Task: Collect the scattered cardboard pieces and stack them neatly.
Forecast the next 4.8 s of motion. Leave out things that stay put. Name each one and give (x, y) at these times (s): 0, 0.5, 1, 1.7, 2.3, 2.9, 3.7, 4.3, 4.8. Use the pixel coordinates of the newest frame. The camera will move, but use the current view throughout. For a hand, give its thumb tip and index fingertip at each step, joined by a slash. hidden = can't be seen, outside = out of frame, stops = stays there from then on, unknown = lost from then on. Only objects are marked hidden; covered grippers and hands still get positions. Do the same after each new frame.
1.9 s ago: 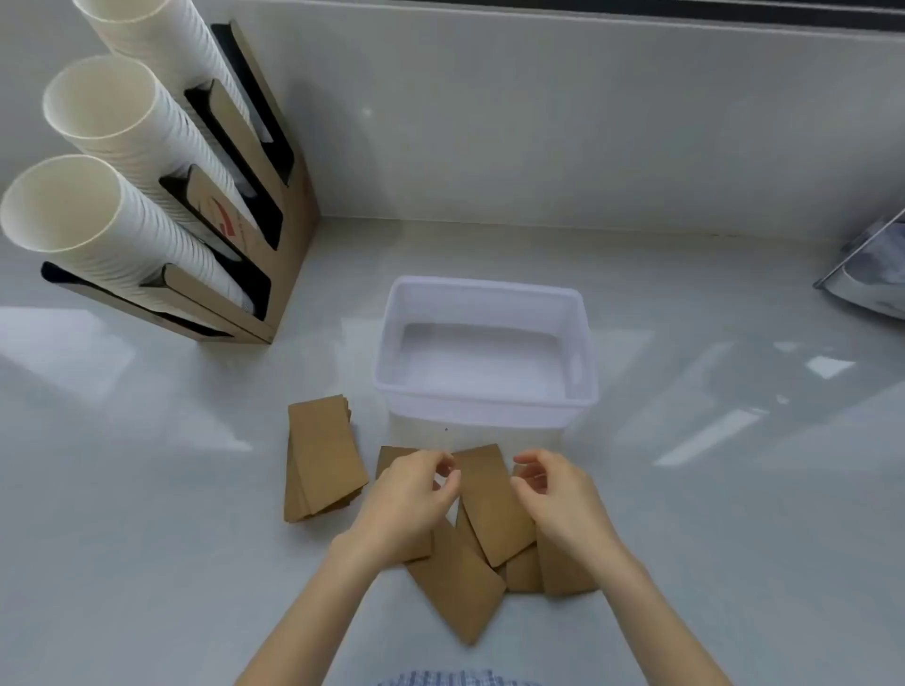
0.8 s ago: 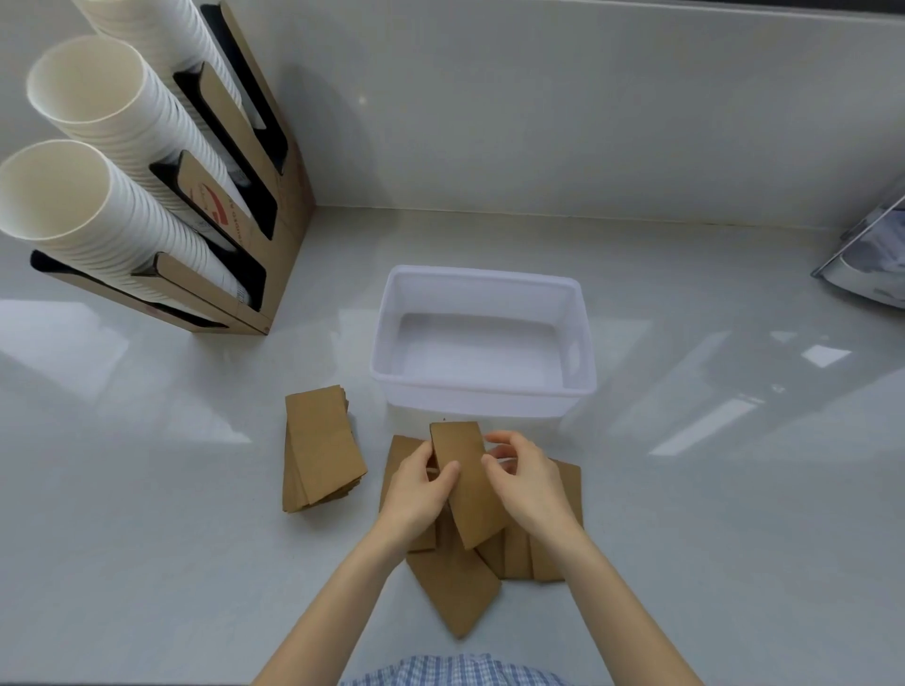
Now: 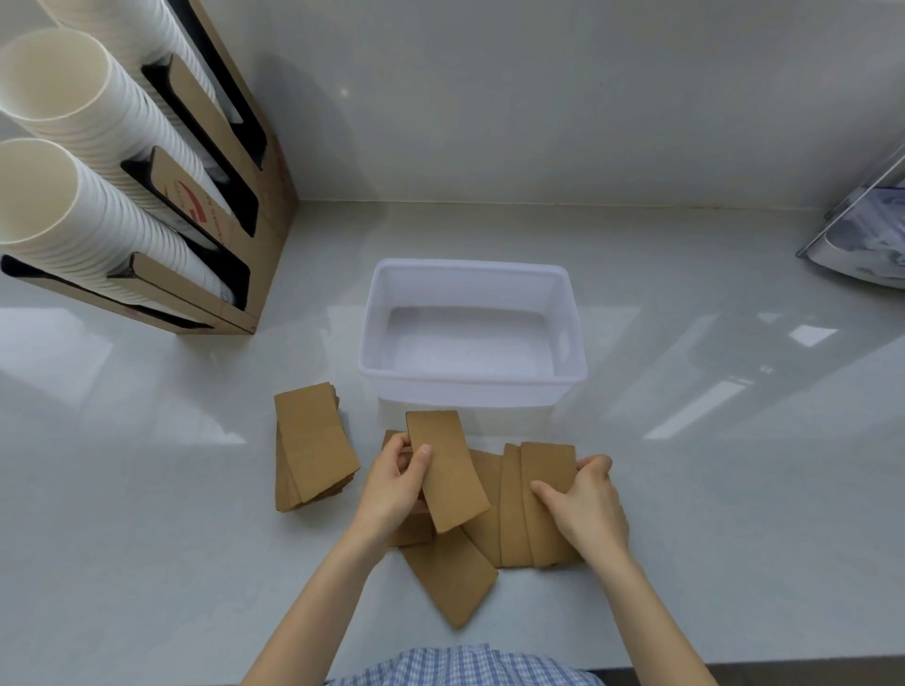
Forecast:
brown cardboard piece: (550, 504) (496, 467) (460, 486) (427, 480) hidden hidden hidden hidden hidden
brown cardboard piece: (515, 508) (515, 508) (515, 508) (508, 488) (435, 485) (407, 479) (408, 488) hidden hidden
brown cardboard piece: (488, 511) (488, 511) (488, 511) (488, 511) (488, 511) (473, 506) (452, 481) (378, 467) (335, 460)
brown cardboard piece: (451, 570) (451, 570) (451, 570) (451, 570) (451, 570) (451, 570) (451, 570) (451, 570) (429, 562)
left hand: (426, 437)/(432, 440) (437, 443)/(450, 443) (450, 462)/(448, 444) (425, 456)/(417, 435) (435, 452)/(436, 438) (415, 451)/(412, 436) (429, 443)/(440, 437) (399, 435)/(394, 417) (360, 424)/(358, 409)
right hand: (539, 477)/(579, 466) (515, 446)/(517, 429) (483, 456)/(499, 451) (524, 462)/(539, 438) (452, 457)/(460, 445) (471, 491)/(503, 452) (471, 433)/(473, 409) (455, 467)/(459, 450) (421, 546)/(457, 487)

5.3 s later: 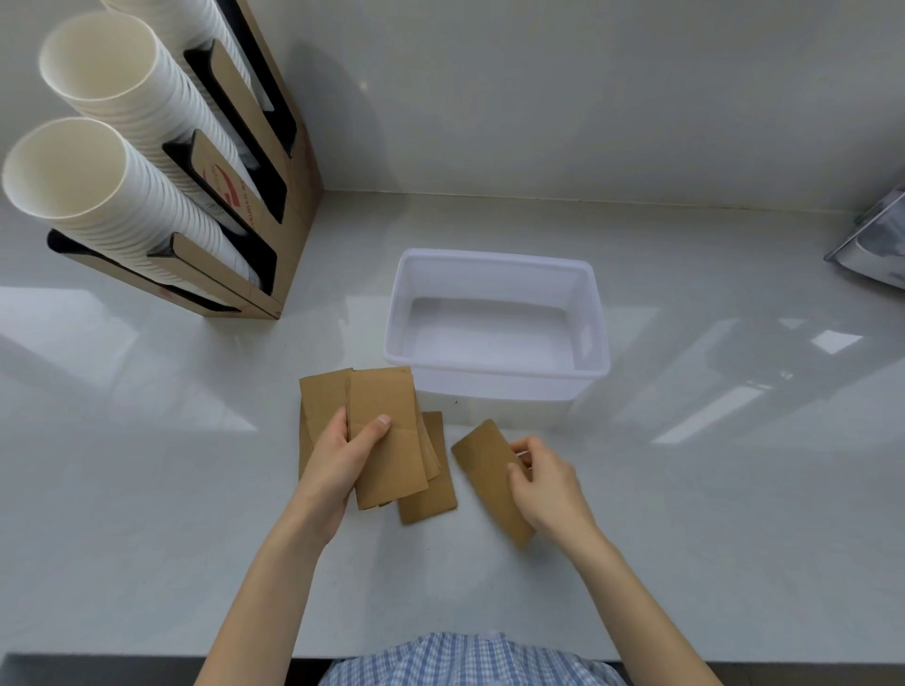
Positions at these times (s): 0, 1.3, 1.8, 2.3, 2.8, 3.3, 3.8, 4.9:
brown cardboard piece: (495, 481) (343, 423) (350, 425) (371, 438) hidden hidden hidden hidden
brown cardboard piece: (431, 481) (413, 458) (440, 441) (416, 414) (370, 422) (315, 403) (306, 398) hidden
stack of brown cardboard pieces: (322, 410) (322, 410) (322, 410) (322, 410) (322, 410) (311, 406) (303, 403) (326, 418)
left hand: (388, 410)/(384, 394) (354, 403)/(349, 387) (359, 403)/(352, 387) (386, 397)/(399, 393) (382, 403)/(381, 396) (314, 397)/(300, 383) (309, 398)/(296, 390) (352, 416)/(339, 415)
right hand: (512, 454)/(507, 445) (399, 467)/(451, 428) (463, 435)/(457, 427) (438, 408)/(436, 398) (389, 418)/(405, 403) (339, 397)/(358, 379) (330, 401)/(369, 383) (363, 427)/(376, 424)

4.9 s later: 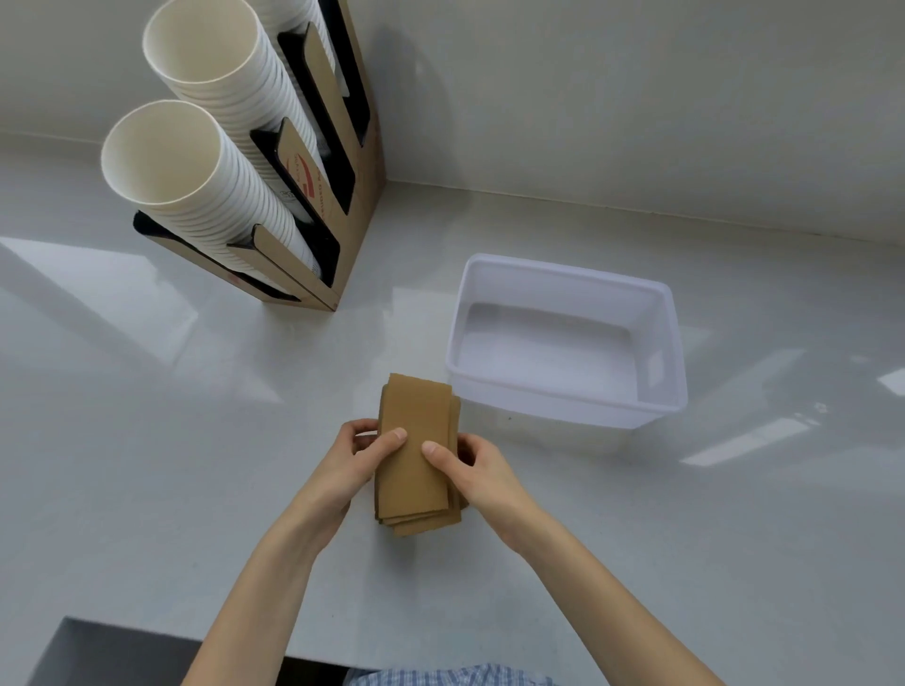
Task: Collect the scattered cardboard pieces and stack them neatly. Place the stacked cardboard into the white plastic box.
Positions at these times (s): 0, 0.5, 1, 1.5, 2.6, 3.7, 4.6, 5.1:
stack of brown cardboard pieces: (419, 454) (494, 492) (560, 486) (605, 519) (564, 512) (575, 495) (552, 501) (585, 500)
left hand: (412, 428)/(393, 421) (466, 452)/(434, 418) (512, 487)/(486, 404) (529, 519)/(548, 443) (503, 533)/(471, 420) (512, 512)/(495, 420) (511, 519)/(494, 435) (510, 502)/(507, 418)
right hand: (422, 441)/(430, 434) (465, 462)/(476, 436) (500, 493)/(528, 419) (523, 530)/(566, 426) (529, 524)/(574, 432) (534, 514)/(567, 443) (522, 510)/(520, 436) (524, 502)/(527, 425)

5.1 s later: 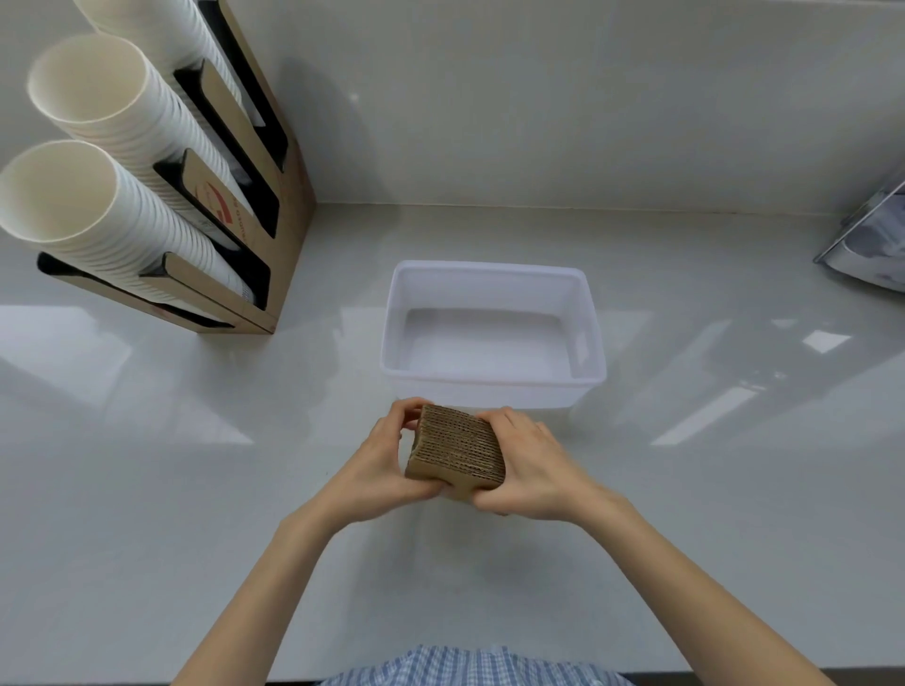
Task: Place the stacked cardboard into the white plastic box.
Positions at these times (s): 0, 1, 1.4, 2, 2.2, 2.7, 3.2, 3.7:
stack of brown cardboard pieces: (457, 450) (494, 297) (466, 317) (445, 328) (439, 329) (421, 329) stops
left hand: (447, 487)/(439, 409) (388, 301)/(380, 284) (379, 306)/(380, 297) stops
right hand: (464, 487)/(462, 414) (484, 302)/(497, 290) (452, 311)/(462, 327) (436, 319)/(457, 339) (430, 318)/(450, 337) (414, 312)/(432, 335) (410, 317)/(450, 317) (401, 323)/(434, 323)

